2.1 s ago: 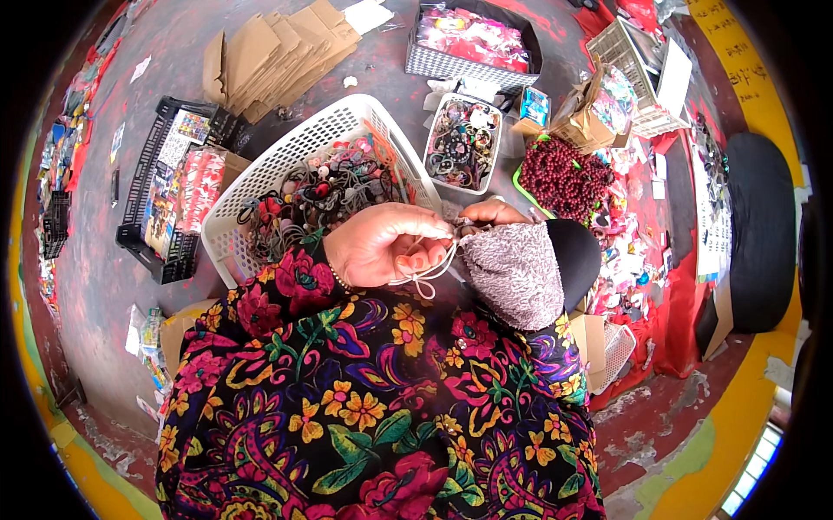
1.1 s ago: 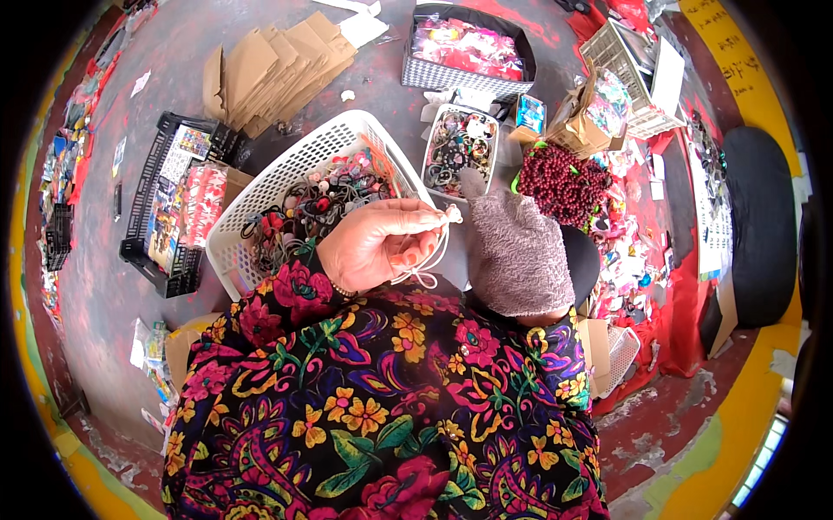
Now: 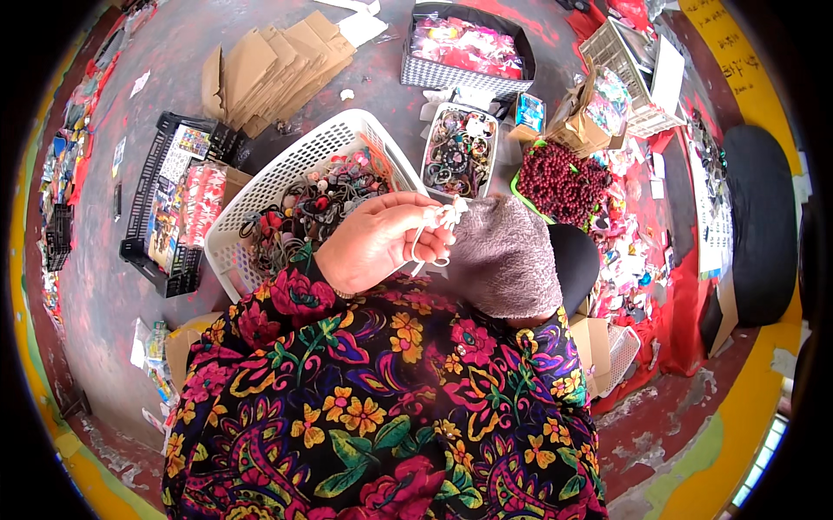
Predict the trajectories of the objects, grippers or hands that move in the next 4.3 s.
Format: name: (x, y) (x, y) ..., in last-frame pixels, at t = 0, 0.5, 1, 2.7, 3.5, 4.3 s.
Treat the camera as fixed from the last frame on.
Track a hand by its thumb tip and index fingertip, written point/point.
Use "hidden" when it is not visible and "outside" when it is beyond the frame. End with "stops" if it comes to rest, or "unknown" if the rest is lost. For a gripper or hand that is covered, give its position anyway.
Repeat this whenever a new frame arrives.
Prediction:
white hair tie with ornament: (439, 227) (441, 247) (442, 267) (440, 257) (454, 234) (452, 222)
fuzzy mauve cloth: (505, 256) (501, 272) (502, 274) (500, 287) (521, 268) (515, 277)
left hand: (428, 212)/(446, 212) (435, 223)/(453, 225) (446, 246)/(455, 239) (447, 252)/(448, 249) (433, 222)/(442, 212) (445, 240)/(444, 235)
right hand: (473, 238)/(471, 223) (457, 236)/(451, 222) (456, 250)/(455, 245) (442, 253)/(458, 236) (489, 244)/(497, 214) (458, 258)/(449, 248)

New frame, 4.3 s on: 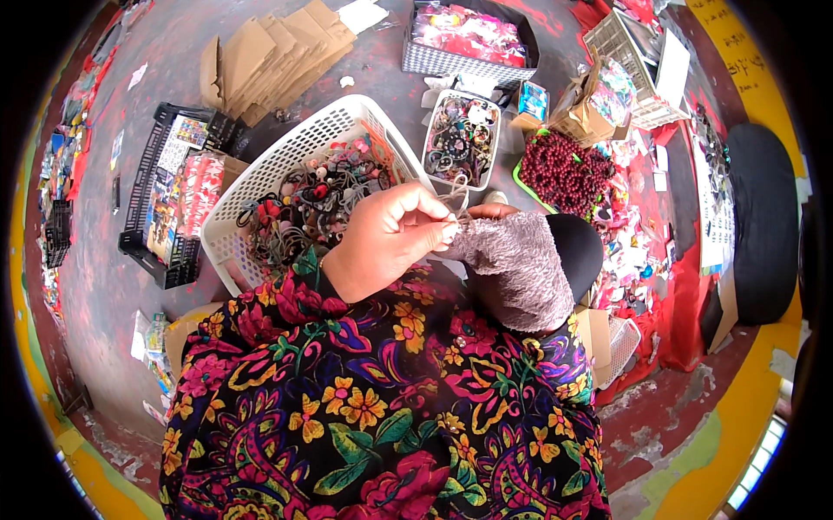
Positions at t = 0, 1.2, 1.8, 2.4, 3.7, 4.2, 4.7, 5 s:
fuzzy mauve cloth: (518, 268) (507, 264) (518, 264) (506, 229) (514, 233) (498, 250) (511, 225) (507, 242)
left hand: (447, 229)/(446, 224) (437, 218)/(438, 210) (449, 231)/(458, 200) (447, 198)/(454, 186) (449, 210)/(453, 200) (453, 228)/(455, 225) (448, 207)/(453, 197) (453, 222)/(454, 217)
right hand: (460, 248)/(450, 238) (462, 243)/(450, 233) (465, 245)/(457, 231) (465, 192)/(464, 184) (470, 211)/(462, 192) (455, 219)/(460, 213) (472, 204)/(469, 195) (460, 214)/(457, 204)

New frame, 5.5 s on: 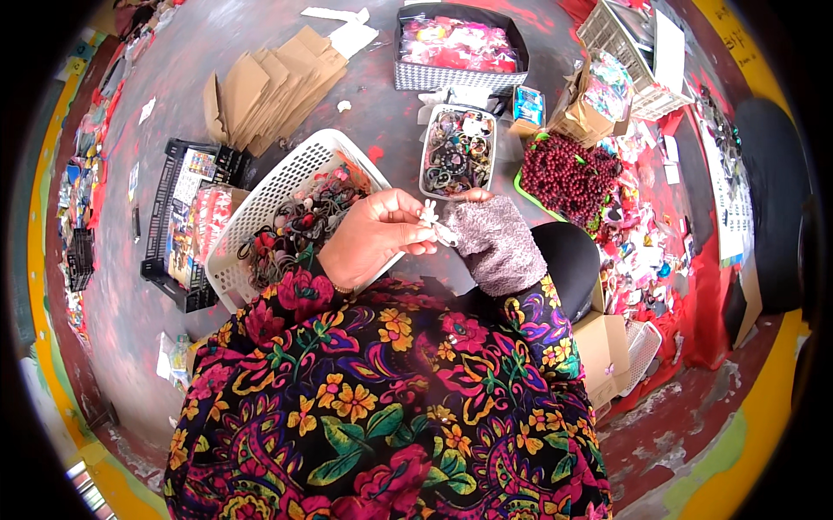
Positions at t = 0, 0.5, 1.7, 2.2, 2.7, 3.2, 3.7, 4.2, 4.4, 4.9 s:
white hair tie with ornament: (436, 225) (435, 224) (442, 227) (442, 244) (433, 229) (435, 206) (429, 223) (429, 240) (422, 250) (425, 231)
fuzzy mauve cloth: (497, 243) (487, 254) (507, 244) (498, 261) (485, 263) (485, 262) (523, 233) (503, 263) (499, 263) (495, 266)
left hand: (423, 229)/(423, 220) (433, 240)/(430, 229) (428, 230)/(437, 219) (432, 240)/(435, 228) (426, 236)/(427, 224) (424, 219)/(429, 206) (418, 231)/(430, 219) (426, 234)/(434, 233) (424, 228)/(428, 237) (433, 246)/(437, 238)
right hand: (443, 229)/(444, 215) (438, 233)/(441, 227) (465, 235)/(463, 225) (450, 229)/(446, 225) (443, 234)/(444, 227) (437, 230)/(438, 220) (487, 206)/(478, 192) (452, 266)/(435, 250) (445, 261)/(440, 249) (444, 249)/(445, 249)

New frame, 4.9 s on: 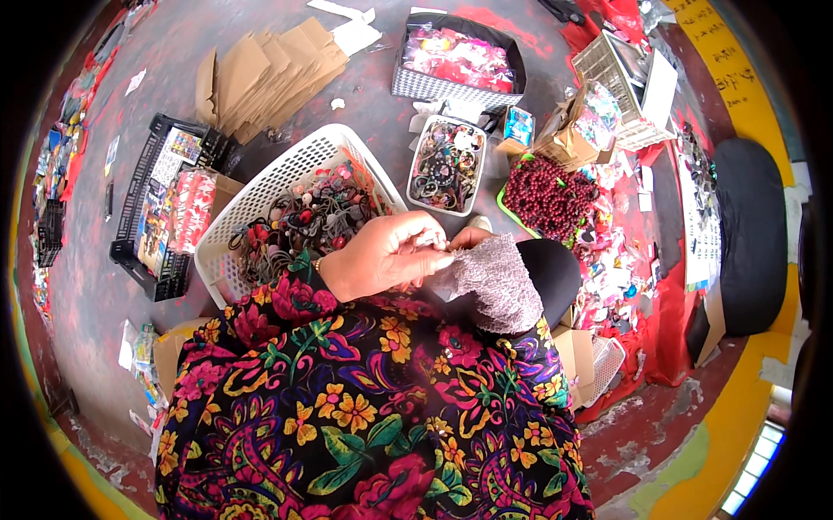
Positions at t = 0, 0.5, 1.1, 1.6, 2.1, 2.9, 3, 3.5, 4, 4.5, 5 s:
white hair tie with ornament: (431, 242) (428, 235) (429, 245) (423, 249) (422, 216) (435, 248) (444, 250) (434, 240) (435, 250) (438, 239) (440, 256)
fuzzy mauve cloth: (496, 281) (504, 282) (502, 312) (498, 303) (509, 279) (494, 293) (495, 295) (499, 292) (493, 289) (498, 278) (505, 289)
left hand: (439, 257)/(442, 250) (432, 246)/(437, 232) (435, 257)/(440, 235) (422, 249)/(436, 237) (421, 225)/(430, 211) (443, 265)/(441, 271) (442, 256)/(445, 262) (438, 246)/(441, 247) (438, 257)/(442, 256) (431, 242)/(436, 238) (425, 225)/(438, 229)
right hand: (448, 261)/(448, 261) (458, 260)/(458, 252) (452, 275)/(452, 255) (451, 261)/(449, 252) (474, 244)/(479, 238) (450, 258)/(448, 253) (453, 254)/(456, 250) (452, 258)/(456, 251) (453, 260)/(457, 255) (449, 263)/(449, 256) (460, 243)/(465, 232)

